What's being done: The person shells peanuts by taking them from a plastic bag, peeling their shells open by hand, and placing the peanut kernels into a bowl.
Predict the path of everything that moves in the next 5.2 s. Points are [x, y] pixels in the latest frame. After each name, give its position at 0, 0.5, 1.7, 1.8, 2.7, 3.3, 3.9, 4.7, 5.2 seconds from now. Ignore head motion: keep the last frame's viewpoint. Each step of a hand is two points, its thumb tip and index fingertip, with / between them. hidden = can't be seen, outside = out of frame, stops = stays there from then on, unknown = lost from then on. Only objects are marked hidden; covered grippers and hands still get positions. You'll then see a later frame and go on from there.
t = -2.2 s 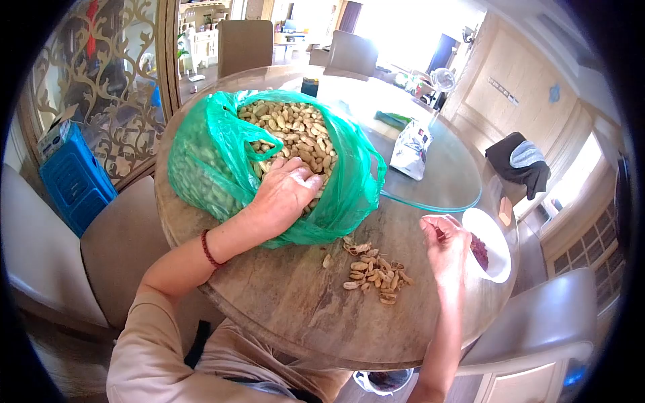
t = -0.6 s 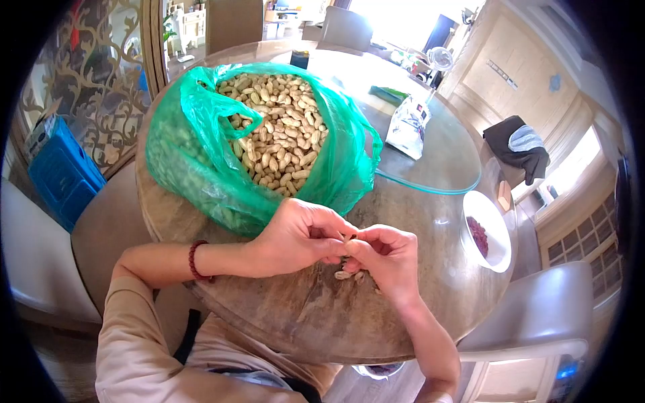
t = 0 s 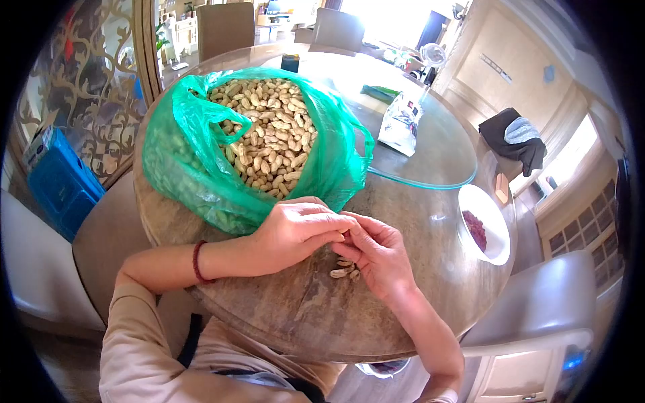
peanut pod: [345, 234] [347, 247] hidden hidden hidden hidden hidden hidden hidden
peanut pod: hidden hidden [328, 206] [340, 239] [341, 239] [345, 240] [342, 234] [346, 225] [345, 241]
left hand: [339, 235]/[349, 219] [338, 250]/[353, 230] [318, 210]/[324, 200] [329, 240]/[337, 231] [338, 250]/[350, 231] [345, 253]/[352, 237] [337, 243]/[350, 229] [336, 225]/[351, 212] [343, 244]/[357, 230]
right hand: [355, 222]/[340, 216] [361, 243]/[348, 239] [402, 207]/[397, 195] [366, 229]/[362, 217] [343, 240]/[343, 232] [343, 239]/[349, 244] [346, 234]/[343, 232] [358, 227]/[347, 216] [354, 226]/[336, 219]

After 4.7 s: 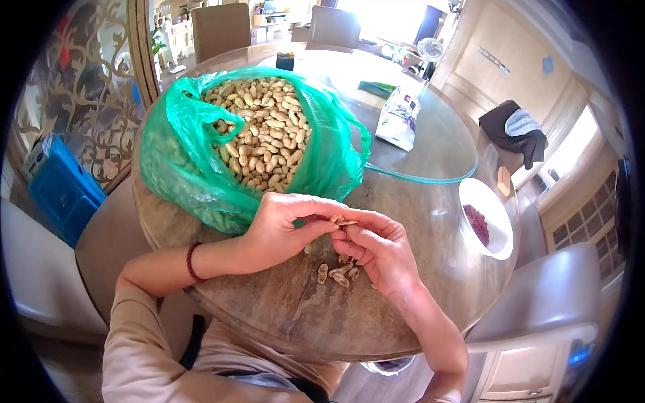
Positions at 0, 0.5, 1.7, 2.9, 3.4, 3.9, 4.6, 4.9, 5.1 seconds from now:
pile of peanut shells: [345, 270] [345, 270] [345, 270] [357, 267] [348, 264] [336, 261] [348, 255] [421, 255] [483, 298]
peanut pod: [342, 222] [342, 238] [349, 251] hidden hidden hidden hidden hidden hidden
left hand: [332, 223]/[346, 209] [339, 242]/[353, 227] [338, 250]/[351, 241] [346, 282]/[361, 239] [316, 213]/[330, 176] [316, 247]/[335, 212] [318, 258]/[340, 233] [322, 268]/[344, 252] [323, 270]/[345, 257]
right hand: [354, 224]/[343, 213] [351, 223]/[332, 217] [382, 217]/[372, 209] [349, 283]/[375, 241] [259, 257]/[266, 228] [336, 293]/[359, 244] [344, 258]/[351, 250] [419, 233]/[415, 236] [505, 272]/[494, 274]

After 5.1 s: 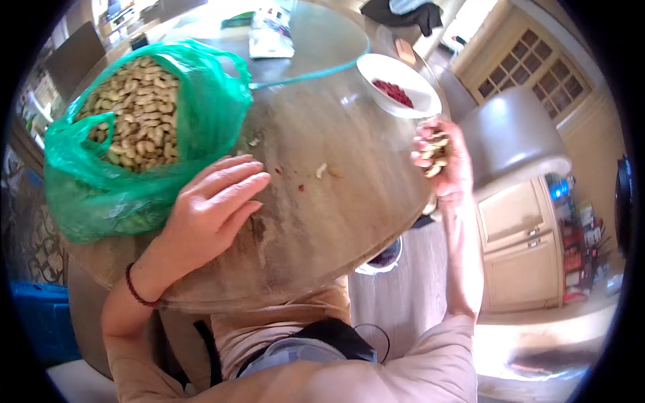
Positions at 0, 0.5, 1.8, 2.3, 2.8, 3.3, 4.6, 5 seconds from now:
green plastic bag of peanuts: [144, 139] [144, 139] [144, 139] [144, 139] [144, 139] [144, 139] [129, 141] [130, 143]
pile of peanut shells: [434, 152] [410, 248] hidden hidden hidden hidden hidden hidden
few peanut shell scraps: [324, 171] [324, 171] [324, 171] [250, 161] [296, 164] [451, 224] hidden hidden
left hand: [254, 203]/[265, 177] [270, 208]/[287, 182] [207, 166]/[207, 127] [207, 171]/[205, 129] [217, 179]/[220, 140] [230, 178]/[239, 146] [190, 155]/[181, 128] [219, 184]/[222, 147]
right hand: [444, 121]/[434, 128] [413, 236]/[410, 240] [325, 207]/[344, 147] [226, 184]/[226, 164] [273, 163]/[293, 165] [462, 202]/[460, 220] [358, 117]/[354, 120] [195, 131]/[173, 123]

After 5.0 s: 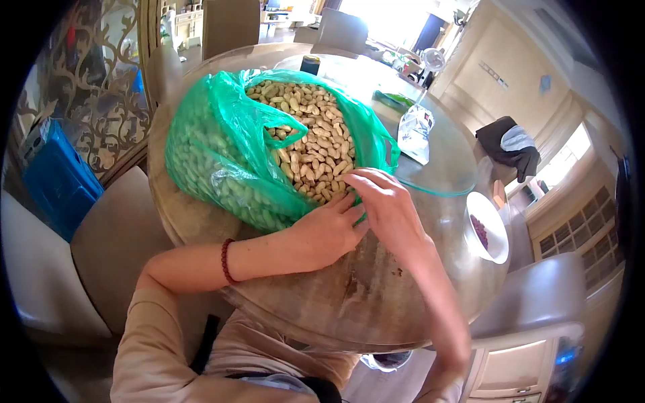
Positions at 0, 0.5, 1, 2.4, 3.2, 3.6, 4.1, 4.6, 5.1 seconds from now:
peanut pod: hidden hidden hidden [375, 229] [374, 237] [375, 228] [377, 217] [382, 231] [394, 257]
left hand: [349, 240]/[367, 217] [348, 250]/[370, 227] [364, 221]/[378, 210] [377, 242]/[387, 221] [374, 242]/[379, 229] [373, 232]/[378, 226] [376, 220]/[380, 215] [378, 236]/[390, 221] [333, 164]/[339, 155]
right hand: [364, 196]/[354, 180] [346, 146]/[350, 146] [397, 207]/[395, 203] [386, 229]/[380, 229] [379, 232]/[380, 240] [385, 227]/[379, 231] [391, 218]/[384, 216] [402, 225]/[395, 226] [399, 228]/[405, 223]

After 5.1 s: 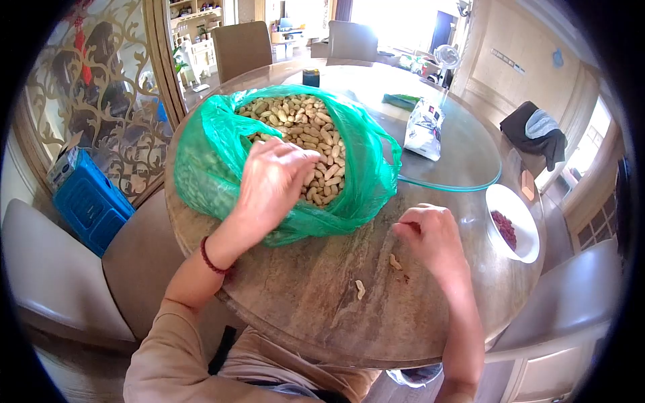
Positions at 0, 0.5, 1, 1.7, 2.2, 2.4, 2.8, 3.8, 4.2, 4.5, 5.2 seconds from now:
peanut pod: hidden hidden hidden [372, 233] [375, 243] [375, 240] [367, 228] [369, 226] [370, 226] [369, 230] [378, 263]
left hand: [311, 167]/[315, 157] [298, 166]/[307, 158] [302, 181]/[306, 177] [360, 236]/[371, 223] [367, 253]/[379, 230] [364, 248]/[374, 231] [355, 231]/[365, 213] [357, 224]/[369, 214] [359, 223]/[368, 215] [358, 224]/[367, 217] [365, 268]/[383, 250]
right hand: [398, 230]/[405, 224] [390, 270]/[394, 264] [381, 260]/[388, 254] [365, 237]/[369, 224] [369, 241]/[380, 245] [368, 238]/[373, 245] [373, 227]/[365, 226] [369, 240]/[373, 224] [373, 236]/[375, 225] [378, 226]/[377, 223] [501, 188]/[501, 191]

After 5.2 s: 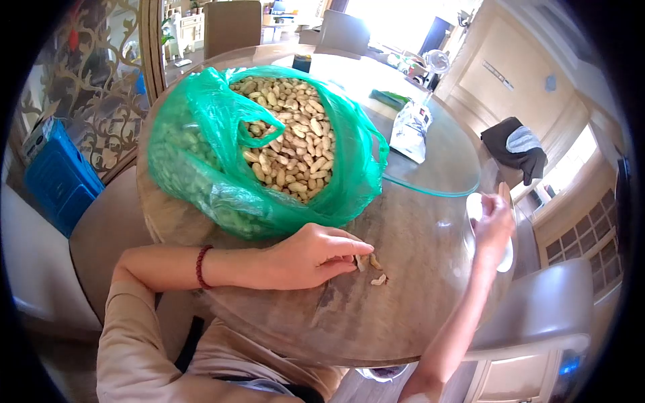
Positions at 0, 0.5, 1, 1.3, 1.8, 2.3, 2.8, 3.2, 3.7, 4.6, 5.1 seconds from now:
peanut pod: hidden hidden hidden hidden hidden hidden hidden hidden [358, 227] [358, 244] [352, 232]
left hand: [350, 268]/[370, 251] [339, 233]/[339, 229] [312, 199]/[315, 186] [282, 238]/[283, 234] [290, 199]/[284, 197] [328, 217]/[331, 212] [308, 191]/[308, 182] [306, 192]/[307, 185] [348, 231]/[358, 220] [350, 254]/[357, 241] [344, 229]/[352, 216]
right hand: [485, 199]/[485, 201] [480, 213]/[486, 210] [433, 199]/[434, 195] [412, 207]/[412, 201] [412, 208]/[413, 204] [383, 223]/[388, 215] [373, 250]/[371, 245] [373, 242]/[373, 237] [361, 236]/[358, 225] [353, 244]/[359, 250] [365, 232]/[357, 230]

